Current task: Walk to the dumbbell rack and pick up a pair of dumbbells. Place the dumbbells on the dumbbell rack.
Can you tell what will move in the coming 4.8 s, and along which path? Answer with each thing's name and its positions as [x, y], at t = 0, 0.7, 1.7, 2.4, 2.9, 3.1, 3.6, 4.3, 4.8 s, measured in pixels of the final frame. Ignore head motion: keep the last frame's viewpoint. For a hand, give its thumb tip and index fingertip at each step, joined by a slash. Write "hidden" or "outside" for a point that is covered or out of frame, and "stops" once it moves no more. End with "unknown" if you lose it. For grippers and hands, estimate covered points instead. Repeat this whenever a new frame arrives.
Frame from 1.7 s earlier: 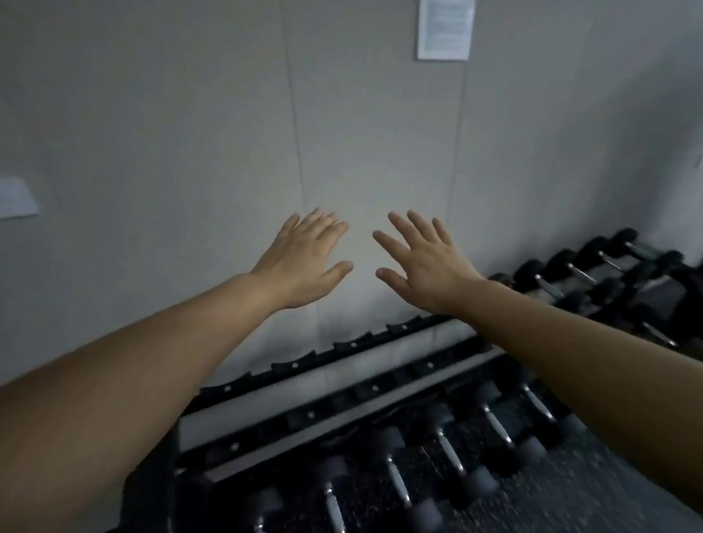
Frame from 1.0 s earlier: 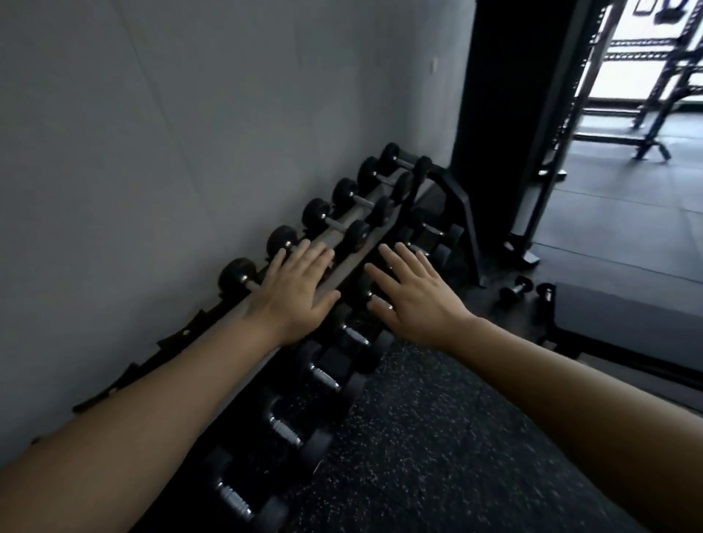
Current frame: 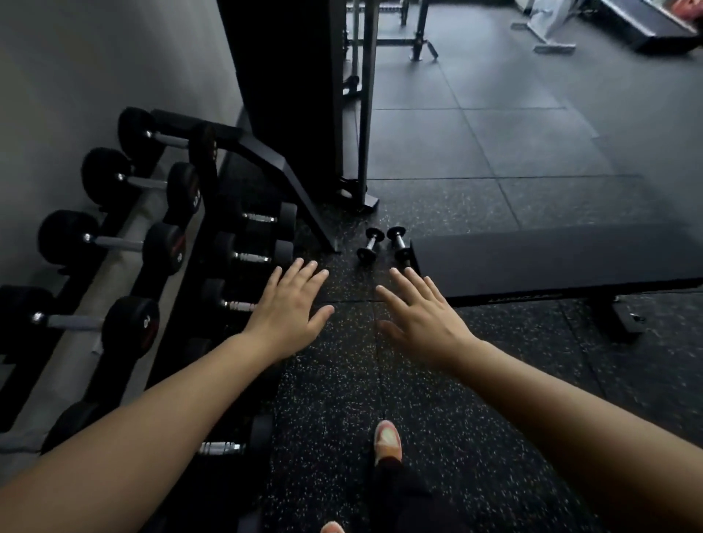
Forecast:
small thin-plated black dumbbell: [371, 244] [371, 244] [371, 244] [371, 244] [377, 245] [377, 245] [376, 245] [373, 213] [413, 160]
small thin-plated black dumbbell: [400, 244] [400, 244] [400, 244] [400, 244] [404, 244] [402, 245] [400, 246] [408, 224] [450, 183]
left hand: [330, 304]/[323, 266] [368, 185]/[360, 166] [384, 167]/[382, 163] [386, 233]/[379, 227] [384, 234]/[377, 242] [384, 235]/[376, 241] [384, 235]/[378, 242] [385, 201]/[378, 211] [428, 151]/[420, 160]
right hand: [379, 320]/[380, 282] [404, 194]/[401, 177] [403, 173]/[404, 171] [399, 232]/[402, 230] [396, 235]/[403, 238] [396, 236]/[401, 239] [394, 237]/[399, 240] [405, 211]/[407, 214] [449, 170]/[452, 174]

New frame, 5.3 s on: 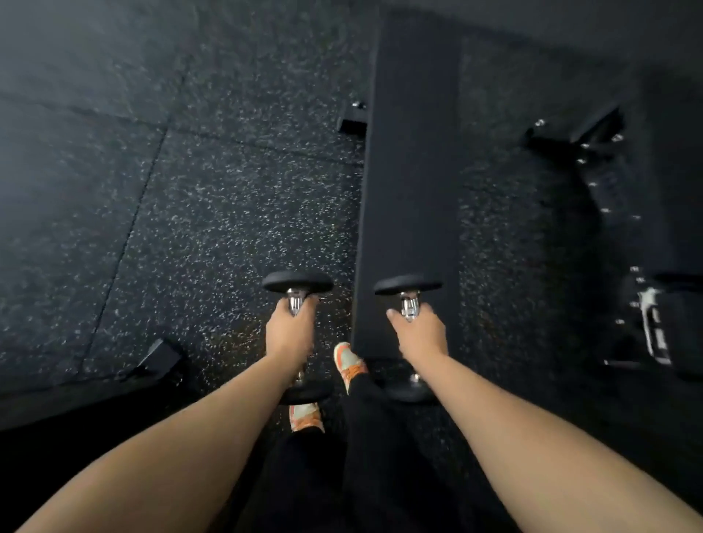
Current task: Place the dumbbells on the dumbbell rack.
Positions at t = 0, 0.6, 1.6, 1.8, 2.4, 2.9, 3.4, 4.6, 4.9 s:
small thin-plated black dumbbell: [298, 335] [548, 434] outside outside outside outside outside outside outside
small thin-plated black dumbbell: [412, 335] outside outside outside outside outside outside outside outside
left hand: [314, 292]/[307, 302] [602, 420]/[572, 416] outside outside outside outside outside outside outside
right hand: [388, 306]/[403, 317] [627, 479]/[631, 504] outside outside outside outside outside outside outside

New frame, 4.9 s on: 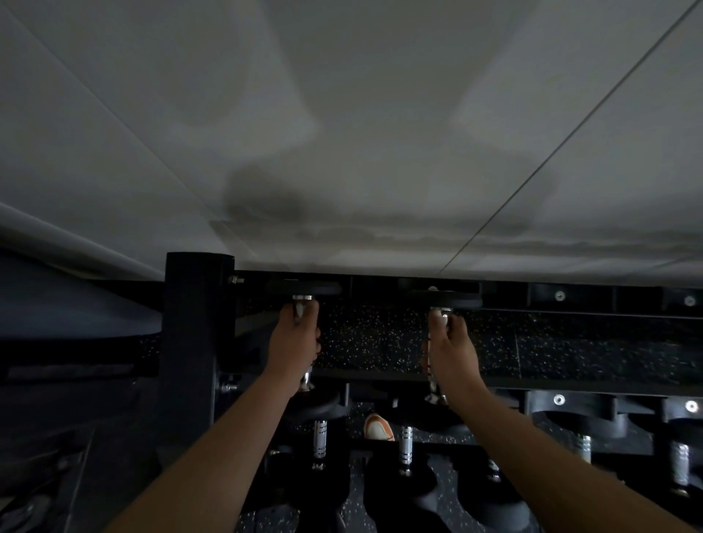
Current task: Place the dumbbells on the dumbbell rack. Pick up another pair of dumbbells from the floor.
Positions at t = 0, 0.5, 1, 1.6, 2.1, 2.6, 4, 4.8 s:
small thin-plated black dumbbell: [303, 344] [305, 342] [274, 331] stops
thicker round black dumbbell: [171, 519] [171, 519] [171, 519] [171, 519] [171, 519] [171, 519] [207, 511] [203, 525]
thicker round black dumbbell: [193, 485] [193, 485] [193, 485] [193, 485] [193, 485] [193, 485] [205, 475] [204, 483]
left hand: [315, 302]/[314, 307] [313, 312]/[309, 306] [316, 331]/[313, 314] [171, 493]/[156, 462] outside outside [163, 521]/[156, 517] outside/[153, 532]
right hand: [436, 310]/[432, 326] [430, 314]/[436, 317] [417, 328]/[447, 312] [273, 448]/[302, 390] outside outside [184, 488]/[175, 471] [173, 500]/[180, 493]

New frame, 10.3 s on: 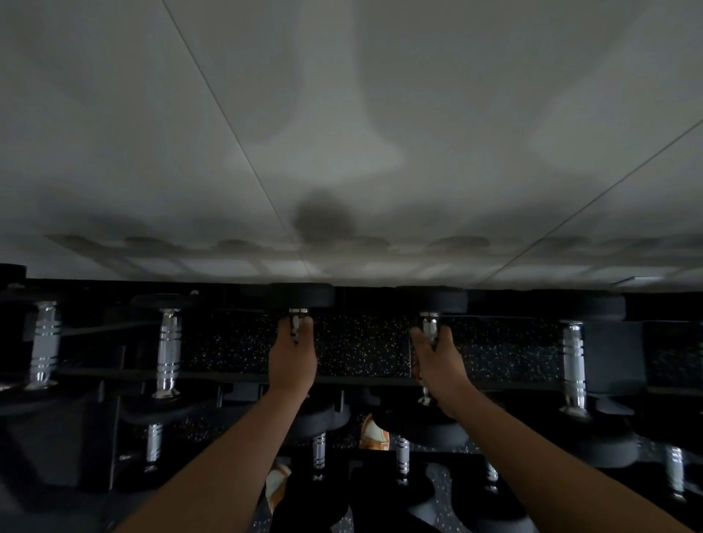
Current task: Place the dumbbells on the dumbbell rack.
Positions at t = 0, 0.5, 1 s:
left hand: [306, 317]/[305, 320] [307, 320]/[295, 310] [315, 339]/[304, 333]

